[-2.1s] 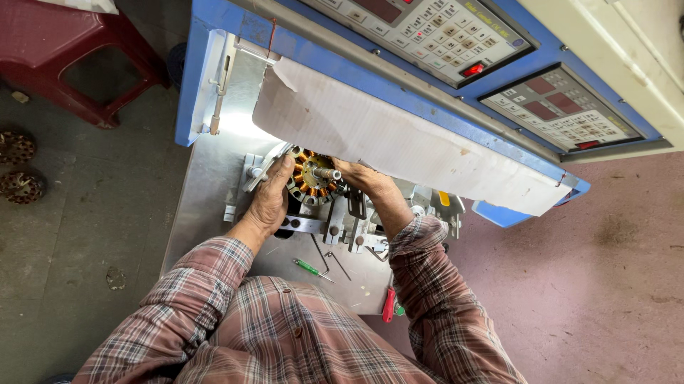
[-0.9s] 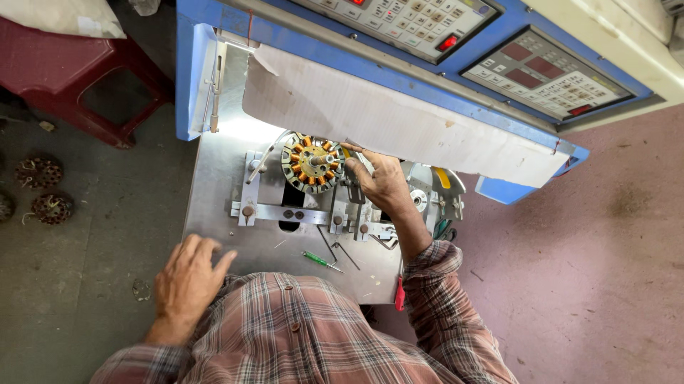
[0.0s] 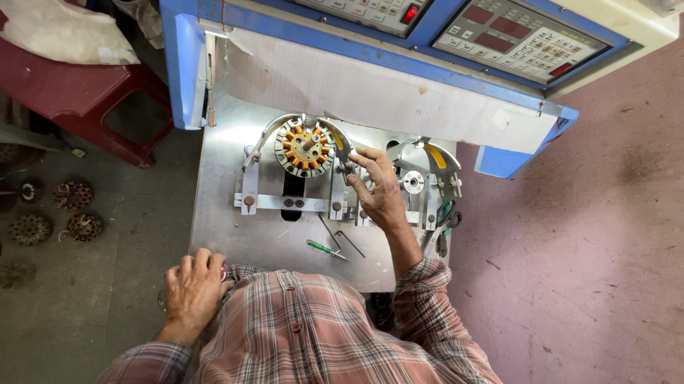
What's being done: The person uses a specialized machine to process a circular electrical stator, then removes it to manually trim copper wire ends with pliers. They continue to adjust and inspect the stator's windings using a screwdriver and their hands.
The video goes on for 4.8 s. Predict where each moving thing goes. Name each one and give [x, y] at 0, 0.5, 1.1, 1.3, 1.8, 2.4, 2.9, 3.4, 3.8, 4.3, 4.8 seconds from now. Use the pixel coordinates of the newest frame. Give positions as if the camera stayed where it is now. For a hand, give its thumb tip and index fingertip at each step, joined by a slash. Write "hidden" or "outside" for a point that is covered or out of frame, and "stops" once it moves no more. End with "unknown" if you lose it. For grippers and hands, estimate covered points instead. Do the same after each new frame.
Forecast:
left hand: [231, 287]/[219, 263] [225, 265]/[213, 248] [208, 247]/[212, 219] [202, 243]/[213, 209] [199, 241]/[214, 206] stops
right hand: [349, 179]/[350, 156] [360, 195]/[362, 175] [338, 249]/[342, 245] [325, 270]/[332, 268] [315, 269]/[326, 267] [313, 266]/[324, 267] [313, 268]/[323, 267] [313, 267]/[323, 267] [313, 268]/[322, 267] [316, 266]/[323, 266] [343, 169]/[348, 156]

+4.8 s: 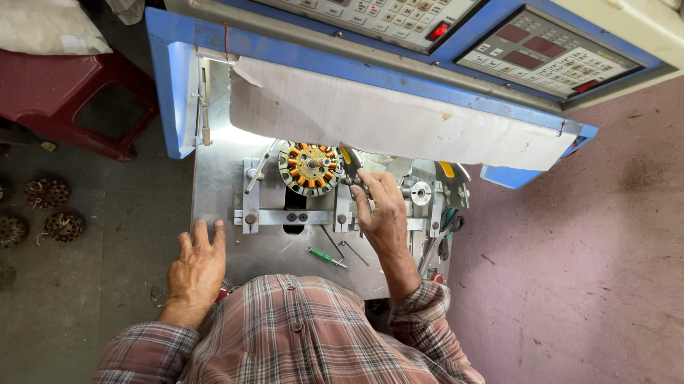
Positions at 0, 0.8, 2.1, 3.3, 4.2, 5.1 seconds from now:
right hand: [355, 189]/[360, 175] [354, 178]/[358, 160] stops

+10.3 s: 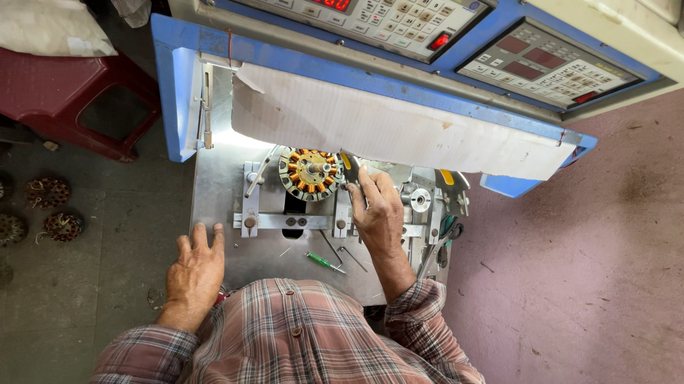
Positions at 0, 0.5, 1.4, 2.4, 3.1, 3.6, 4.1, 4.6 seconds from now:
left hand: [202, 265]/[217, 227] [202, 265]/[217, 227] [221, 292]/[220, 243] [248, 158]/[237, 138] [270, 139]/[278, 135] [271, 135]/[276, 130] [276, 135]/[278, 129] [285, 134]/[285, 127]

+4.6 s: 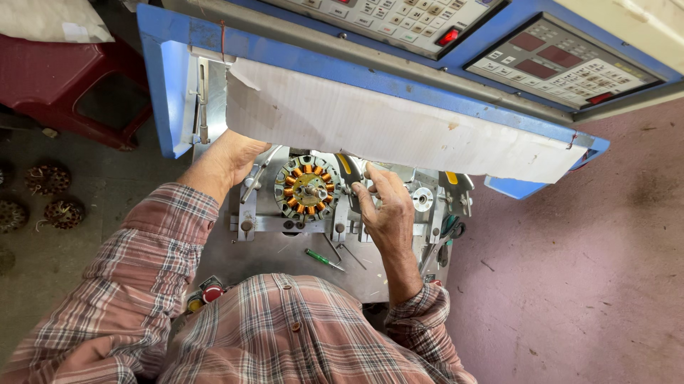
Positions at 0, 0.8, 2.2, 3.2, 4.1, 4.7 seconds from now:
left hand: [289, 119]/[289, 114] [303, 153]/[299, 142] [330, 258]/[326, 246] [285, 254]/[295, 257] [282, 247]/[286, 250] [304, 264]/[306, 264]
right hand: [356, 187]/[368, 164] [352, 177]/[362, 162] [344, 229]/[352, 223] [344, 235]/[337, 231] [352, 190]/[344, 182] [341, 142]/[342, 146]

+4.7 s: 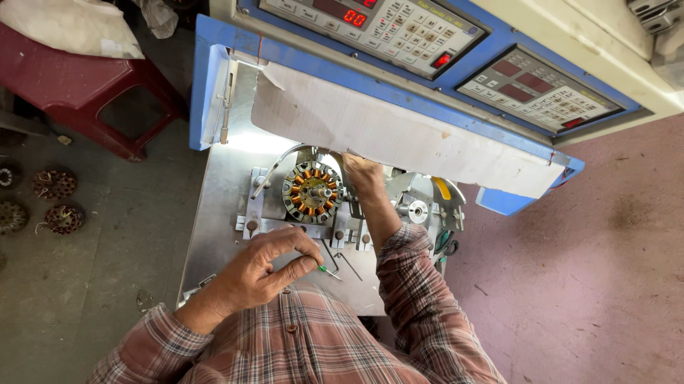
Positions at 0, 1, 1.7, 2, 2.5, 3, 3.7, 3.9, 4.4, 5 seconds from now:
circular stator with copper windings: [313, 192] [313, 192] [313, 192] [313, 192] [313, 192] [313, 192] [313, 192] [325, 198] [317, 191] [314, 191]
dark L-shaped hex key: [330, 256] [330, 256] [330, 256] [330, 256] [330, 256] [330, 256] [345, 257] [353, 259] [324, 232] [315, 233]
left hand: [315, 268]/[317, 268] [285, 303]/[287, 296] [223, 305]/[229, 296] [214, 306]/[221, 297] [209, 314]/[217, 306] [232, 309]/[237, 302] [307, 245]/[306, 238] [315, 225]/[307, 209] [306, 206]/[310, 200] [302, 206]/[298, 190]
right hand: [347, 156]/[348, 160] [311, 214]/[325, 226] [334, 186]/[351, 205] [311, 206]/[328, 222] [331, 198]/[348, 215] [335, 240]/[340, 235] [354, 274]/[360, 273] [360, 280]/[365, 276] [333, 250]/[331, 241] [320, 244]/[316, 236]

